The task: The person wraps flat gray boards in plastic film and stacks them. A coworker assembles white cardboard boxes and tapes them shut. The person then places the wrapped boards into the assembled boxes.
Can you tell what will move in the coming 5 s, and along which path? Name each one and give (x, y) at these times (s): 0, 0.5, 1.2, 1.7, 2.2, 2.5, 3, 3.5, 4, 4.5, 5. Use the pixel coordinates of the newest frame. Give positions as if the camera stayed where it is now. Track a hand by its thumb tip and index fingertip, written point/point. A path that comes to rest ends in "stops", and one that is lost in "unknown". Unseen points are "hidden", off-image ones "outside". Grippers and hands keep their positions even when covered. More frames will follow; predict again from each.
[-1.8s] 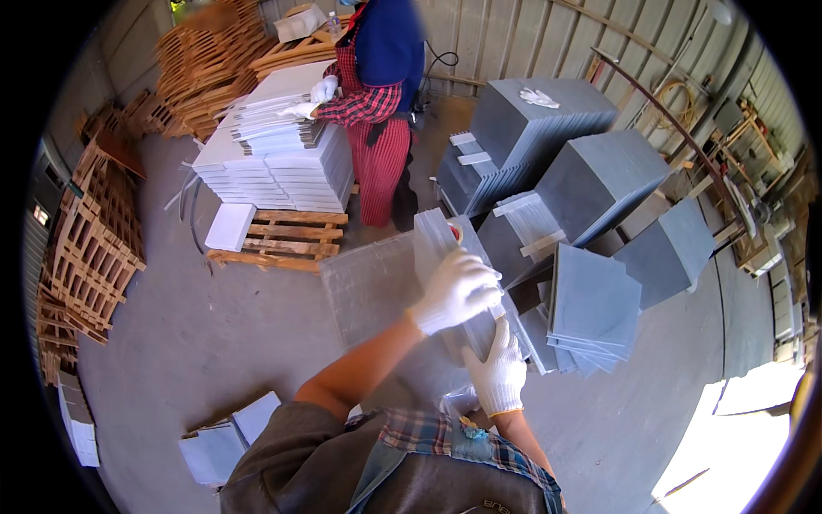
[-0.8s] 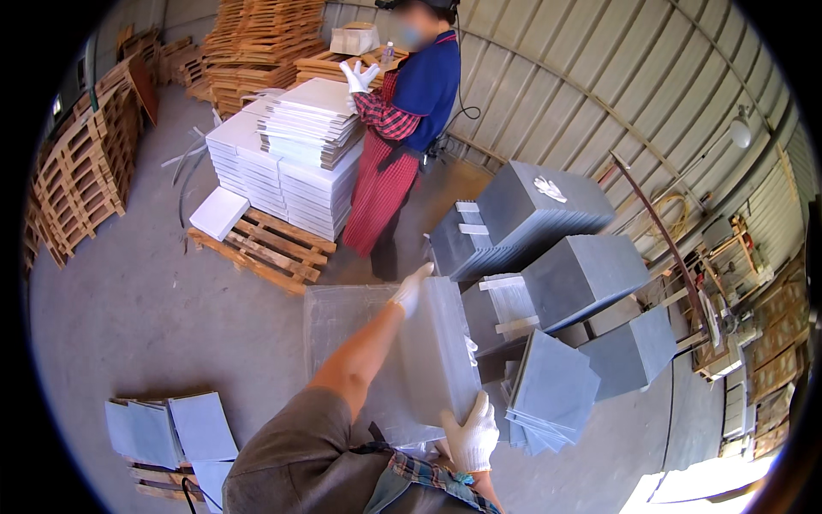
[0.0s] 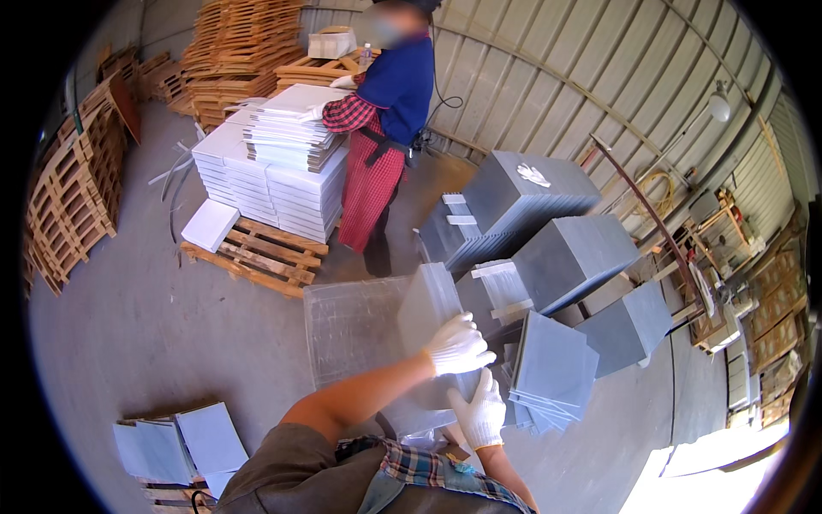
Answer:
left hand: (485, 359)/(472, 353) (491, 351)/(475, 347) (478, 331)/(459, 328) (501, 354)/(479, 344) stops
right hand: (453, 393)/(485, 370) (448, 387)/(484, 365) (442, 381)/(476, 359) (441, 380)/(479, 360) (442, 360)/(466, 354) (433, 366)/(462, 350) (431, 369)/(461, 352) (428, 367)/(461, 351) (439, 367)/(464, 358) (436, 362)/(462, 354) (446, 366)/(463, 356)

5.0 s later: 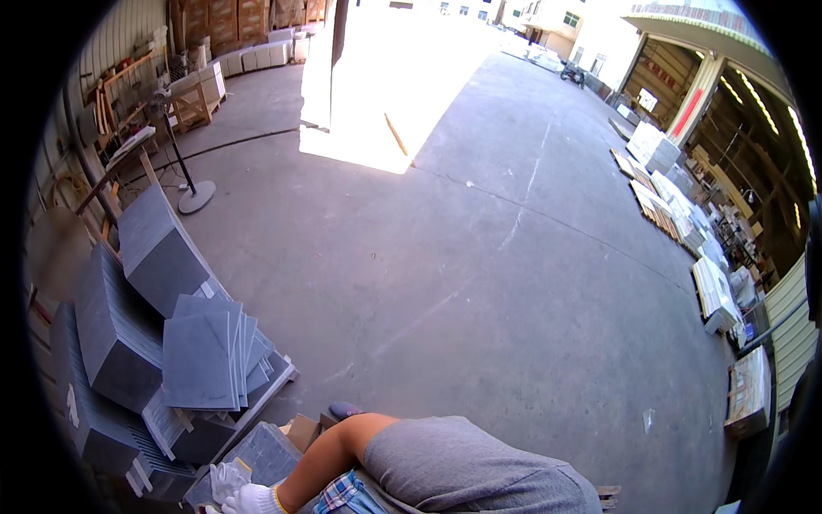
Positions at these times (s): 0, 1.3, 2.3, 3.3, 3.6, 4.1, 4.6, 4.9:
left hand: (207, 503)/outside (212, 502)/(218, 509) (211, 494)/(220, 504) (205, 491)/(218, 504) (200, 487)/(214, 501) (202, 485)/(216, 499) (208, 493)/(217, 503) (211, 495)/(215, 500)
right hand: outside/(233, 508) outside/(227, 499) (258, 512)/(221, 492) (267, 503)/(223, 461) (263, 499)/(228, 464) (264, 498)/(234, 467) (268, 505)/(233, 470) (269, 508)/(237, 476)

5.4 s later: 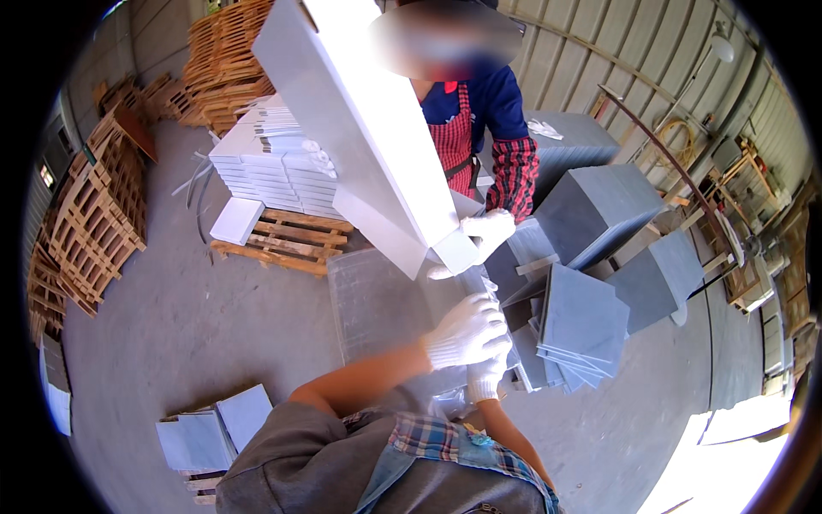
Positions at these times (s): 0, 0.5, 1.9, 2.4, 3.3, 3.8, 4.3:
stack of flat gray boards: (465, 298) (483, 321) hidden hidden hidden hidden hidden
white cardboard box: (366, 141) (445, 160) (501, 247) (510, 248) (511, 256) (506, 258) (494, 261)
left hand: (503, 343)/(499, 332) (466, 308)/(467, 302) (554, 215)/(543, 161) (570, 198)/(548, 177) (557, 258)/(548, 205) (531, 279)/(525, 227) (507, 289)/(501, 259)
right hand: (467, 343)/(498, 329) (462, 341)/(499, 331) (497, 321)/(491, 311) (469, 360)/(471, 354) (504, 349)/(494, 337) (510, 343)/(499, 334) (490, 349)/(487, 345)

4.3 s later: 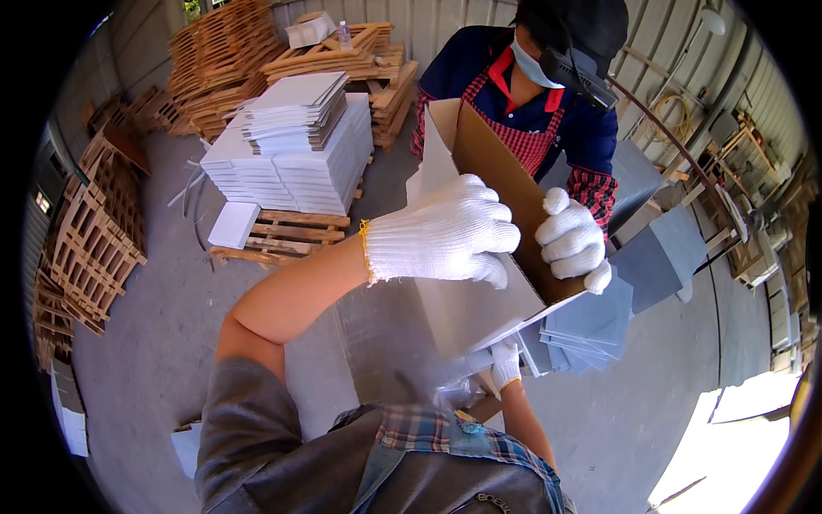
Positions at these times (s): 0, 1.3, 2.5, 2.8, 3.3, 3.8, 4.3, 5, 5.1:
white cardboard box: (488, 251) (462, 275) (466, 292) (472, 290) (468, 293) (458, 297) (457, 292) (456, 315) (455, 314)
left hand: (495, 284)/(486, 253) (470, 280)/(457, 250) (469, 302)/(467, 284) (472, 293)/(479, 278) (490, 299)/(498, 283) (493, 294)/(493, 284) (486, 292)/(488, 278) (335, 391)/(329, 383) (330, 400)/(323, 393)
right hand: (492, 339)/(489, 334) (534, 305)/(529, 296) (498, 333)/(518, 309) (503, 341)/(500, 315) (506, 330)/(515, 307) (477, 336)/(494, 314) stops

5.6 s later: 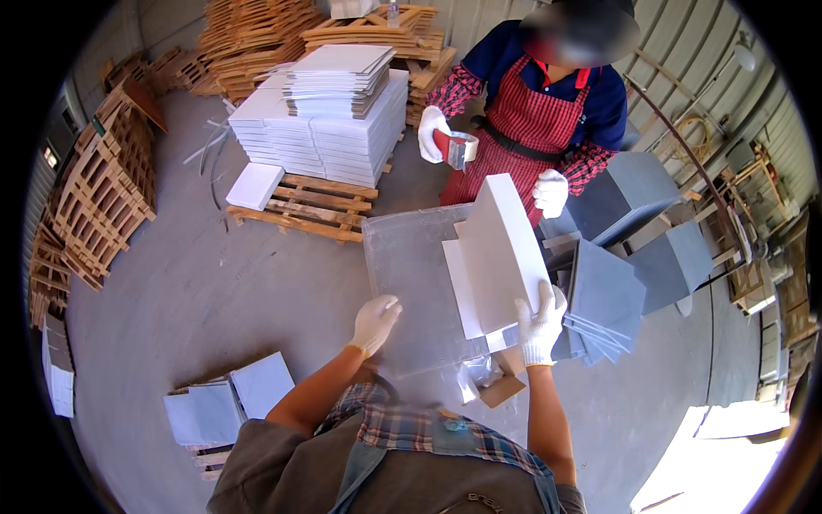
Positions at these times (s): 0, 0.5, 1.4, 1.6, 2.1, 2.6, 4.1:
white cardboard box: (498, 261) (499, 252) (498, 244) (496, 247) (498, 257) (497, 258) (504, 256)
left hand: (397, 308)/(395, 302) (472, 213)/(466, 209) (500, 180)/(500, 181) (495, 178)/(496, 176) (497, 179)/(498, 178) (499, 176)/(499, 178) (478, 196)/(479, 196)
right hand: (521, 303)/(544, 283) (526, 313)/(551, 290) (511, 298)/(568, 296) (498, 302)/(541, 306) (493, 309)/(526, 309) (494, 315)/(515, 318) (510, 298)/(546, 307)

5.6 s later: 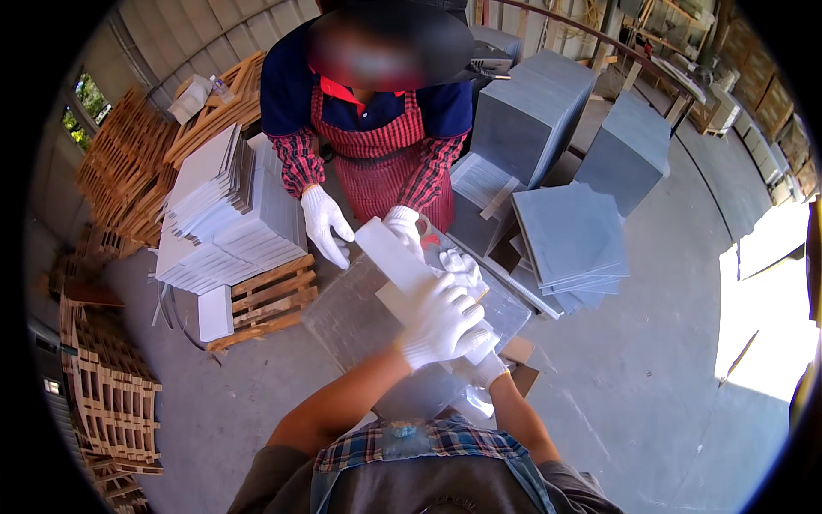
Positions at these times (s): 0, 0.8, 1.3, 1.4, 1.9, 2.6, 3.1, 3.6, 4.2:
stack of flat gray boards: hidden hidden (441, 274) (439, 274) (388, 307) (377, 315) hidden hidden hidden
white cardboard box: (421, 289) (399, 338) (395, 320) (406, 301) (385, 316) (374, 329) (366, 331) (366, 344) (356, 335)
left hand: (485, 335)/(474, 315) (355, 366)/(338, 364) (351, 350)/(369, 347) (361, 337)/(387, 334) (336, 335)/(369, 328) (363, 346)/(373, 340) (366, 338)/(374, 340) (394, 354)/(385, 349) (403, 346)/(401, 335)
right hand: (470, 332)/(456, 331) (472, 336)/(455, 337) (470, 333)/(468, 326) (458, 344)/(480, 325) (411, 381)/(441, 353) (416, 374)/(428, 348) (407, 394)/(401, 372) (419, 383)/(425, 357) (386, 384)/(403, 361)

